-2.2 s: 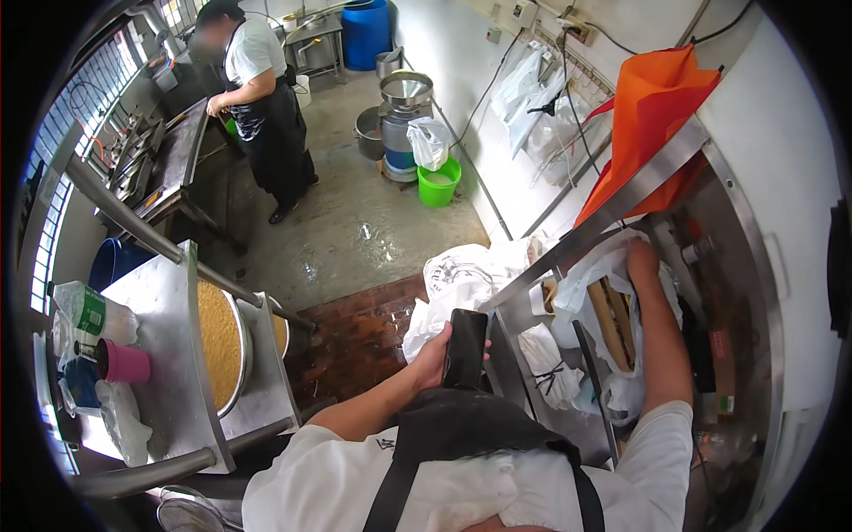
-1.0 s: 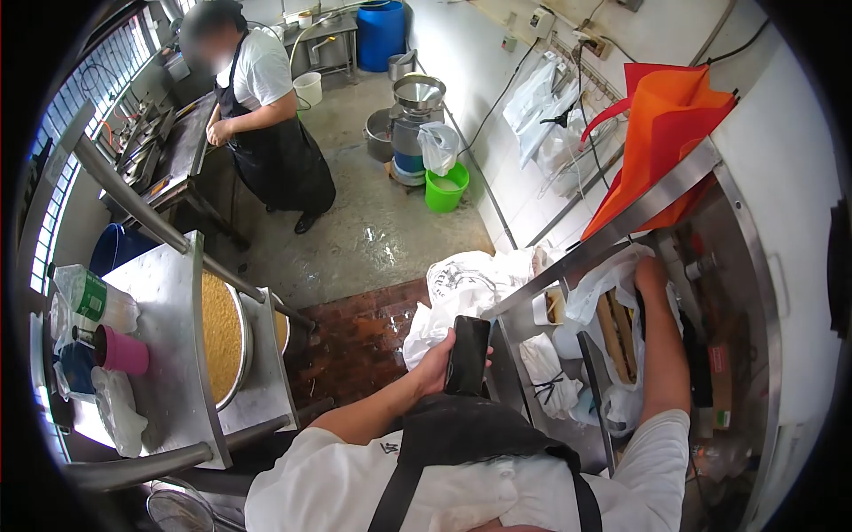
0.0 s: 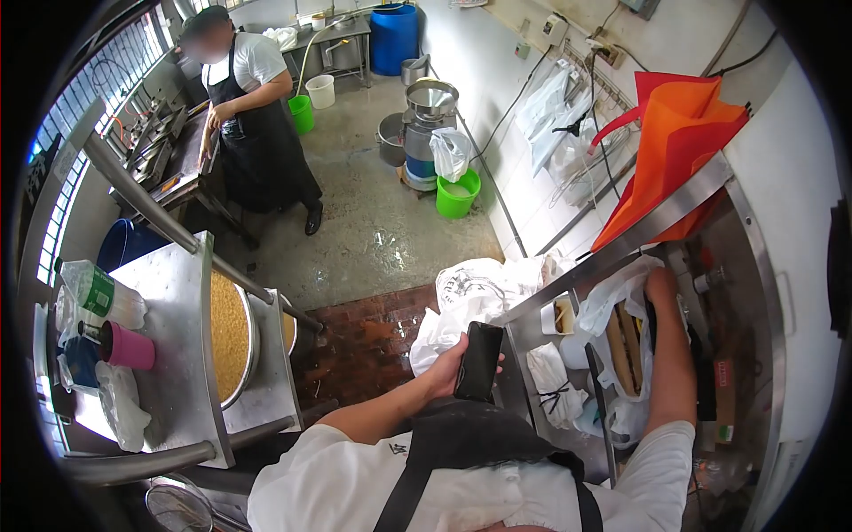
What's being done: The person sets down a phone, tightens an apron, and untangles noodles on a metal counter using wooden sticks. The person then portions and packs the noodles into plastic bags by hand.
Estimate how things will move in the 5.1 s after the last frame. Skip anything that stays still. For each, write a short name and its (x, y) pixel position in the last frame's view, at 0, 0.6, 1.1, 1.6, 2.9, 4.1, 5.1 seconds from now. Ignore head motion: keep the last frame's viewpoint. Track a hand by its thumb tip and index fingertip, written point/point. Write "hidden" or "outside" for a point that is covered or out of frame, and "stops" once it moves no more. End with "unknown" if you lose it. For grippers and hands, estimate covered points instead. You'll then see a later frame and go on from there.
black smartphone in a clear case: (478, 362) (476, 363) (478, 365) (480, 363) (480, 366) (489, 367) (613, 309)
left hand: (464, 332)/(498, 344) (461, 332)/(495, 344) (462, 335)/(498, 350) (466, 334)/(498, 345) (465, 337)/(498, 348) (475, 337)/(508, 353) (630, 288)/(638, 309)
right hand: (651, 278)/(654, 278) (652, 271)/(652, 271) (652, 269)/(654, 266) (649, 267)/(651, 262) (650, 265)/(652, 263) (644, 270)/(646, 271) (651, 317)/(673, 282)

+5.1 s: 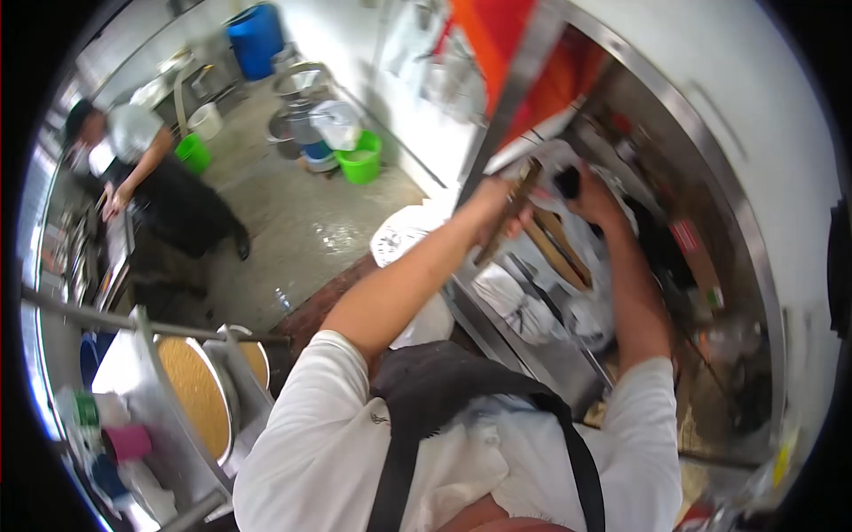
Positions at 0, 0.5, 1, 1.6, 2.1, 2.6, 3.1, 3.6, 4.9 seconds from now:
black smartphone in a clear case: (510, 210) (546, 184) (560, 184) (565, 178) (565, 172) (587, 188) (583, 183) (572, 148) (608, 168)
smartphone in a dark case: (568, 182) (576, 185) (574, 193) (579, 185) (577, 209) (583, 218) stops
left hand: (520, 181)/(540, 200) (564, 168)/(568, 161) (561, 163)/(565, 157) (558, 158)/(553, 164) (569, 156)/(574, 165) (597, 178)/(603, 192) (579, 154)/(590, 182) (553, 131)/(557, 131) (610, 187)/(608, 175)
right hand: (573, 203)/(584, 159) (577, 210)/(588, 157) (576, 212)/(582, 165) (583, 204)/(592, 158) (581, 198)/(589, 163) (601, 188)/(599, 175) (634, 182)/(633, 183) (605, 185)/(605, 181) (602, 219)/(614, 162)

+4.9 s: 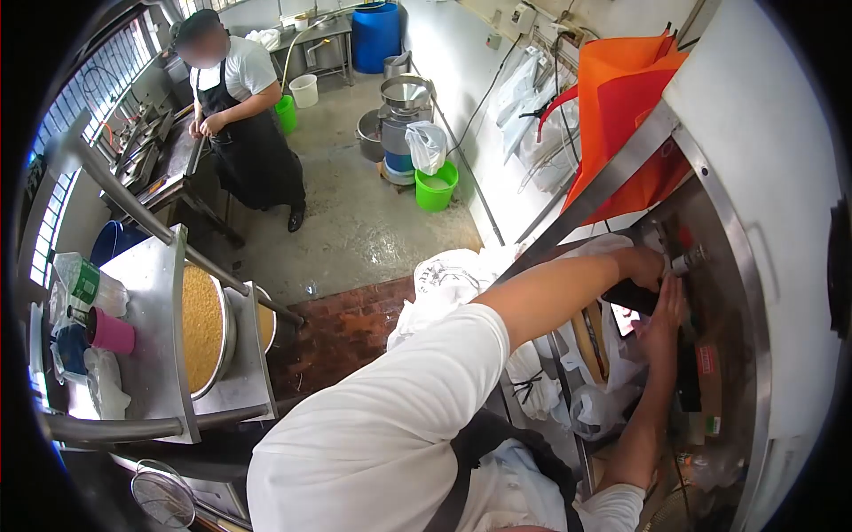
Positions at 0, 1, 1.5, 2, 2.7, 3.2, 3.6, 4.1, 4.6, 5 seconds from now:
black smartphone in a clear case: (660, 277) (654, 291) (650, 293) (663, 284) (661, 288) (659, 286) (658, 284) (650, 287) (662, 274) (657, 268)
left hand: (656, 295)/(658, 283) (648, 304)/(648, 290) (657, 269)/(667, 248) (618, 326)/(627, 293) (604, 319)/(628, 296) (599, 314)/(623, 299) stops
right hand: (640, 321)/(668, 272) (626, 314)/(661, 279) (634, 304)/(675, 280) (647, 307)/(679, 288) (651, 311)/(679, 292) (644, 310)/(677, 291) (646, 311)/(678, 290) (638, 313)/(668, 290) (652, 299)/(673, 281) (655, 293)/(678, 271)

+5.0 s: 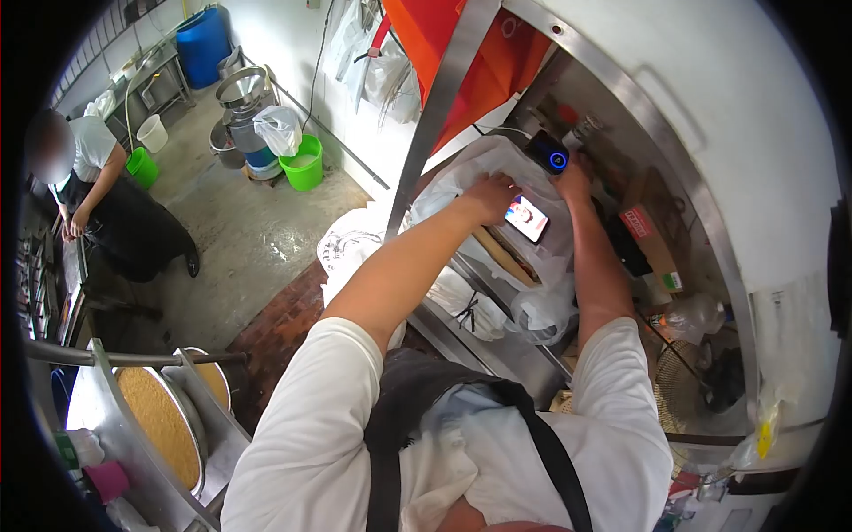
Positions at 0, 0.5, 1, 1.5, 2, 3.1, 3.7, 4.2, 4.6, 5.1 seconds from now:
black smartphone in a clear case: (547, 152) (540, 159) (543, 170) hidden hidden hidden hidden hidden hidden hidden
smartphone in a dark case: (526, 218) (526, 218) (526, 218) (526, 218) (529, 213) (507, 188) stops
left hand: (499, 218)/(519, 193) (498, 221)/(518, 193) (498, 222)/(519, 191) (503, 221)/(520, 193) (504, 206)/(511, 184) (484, 233)/(474, 166) (472, 235)/(464, 184) (456, 259)/(458, 215) outside outside
right hand: (554, 176)/(571, 147) (546, 176)/(554, 152) (541, 182)/(550, 161) (539, 194)/(557, 159) (527, 239)/(553, 192) (522, 289)/(534, 262) (528, 289)/(534, 266) (520, 300)/(538, 276) (519, 321)/(530, 297) (497, 408)/(497, 384)

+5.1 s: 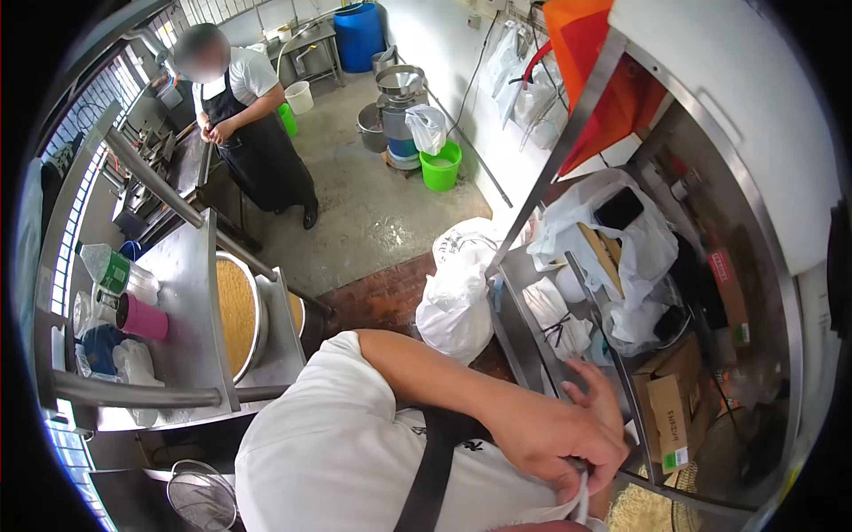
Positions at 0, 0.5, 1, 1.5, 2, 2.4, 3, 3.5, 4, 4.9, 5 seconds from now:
left hand: (566, 509)/(581, 487) (607, 494)/(614, 485) (542, 477)/(543, 478) (542, 511)/(542, 509) outside outside outside outside outside outside outside
right hand: (568, 382)/(575, 359) (581, 454)/(581, 434) (531, 487)/(546, 471) unknown

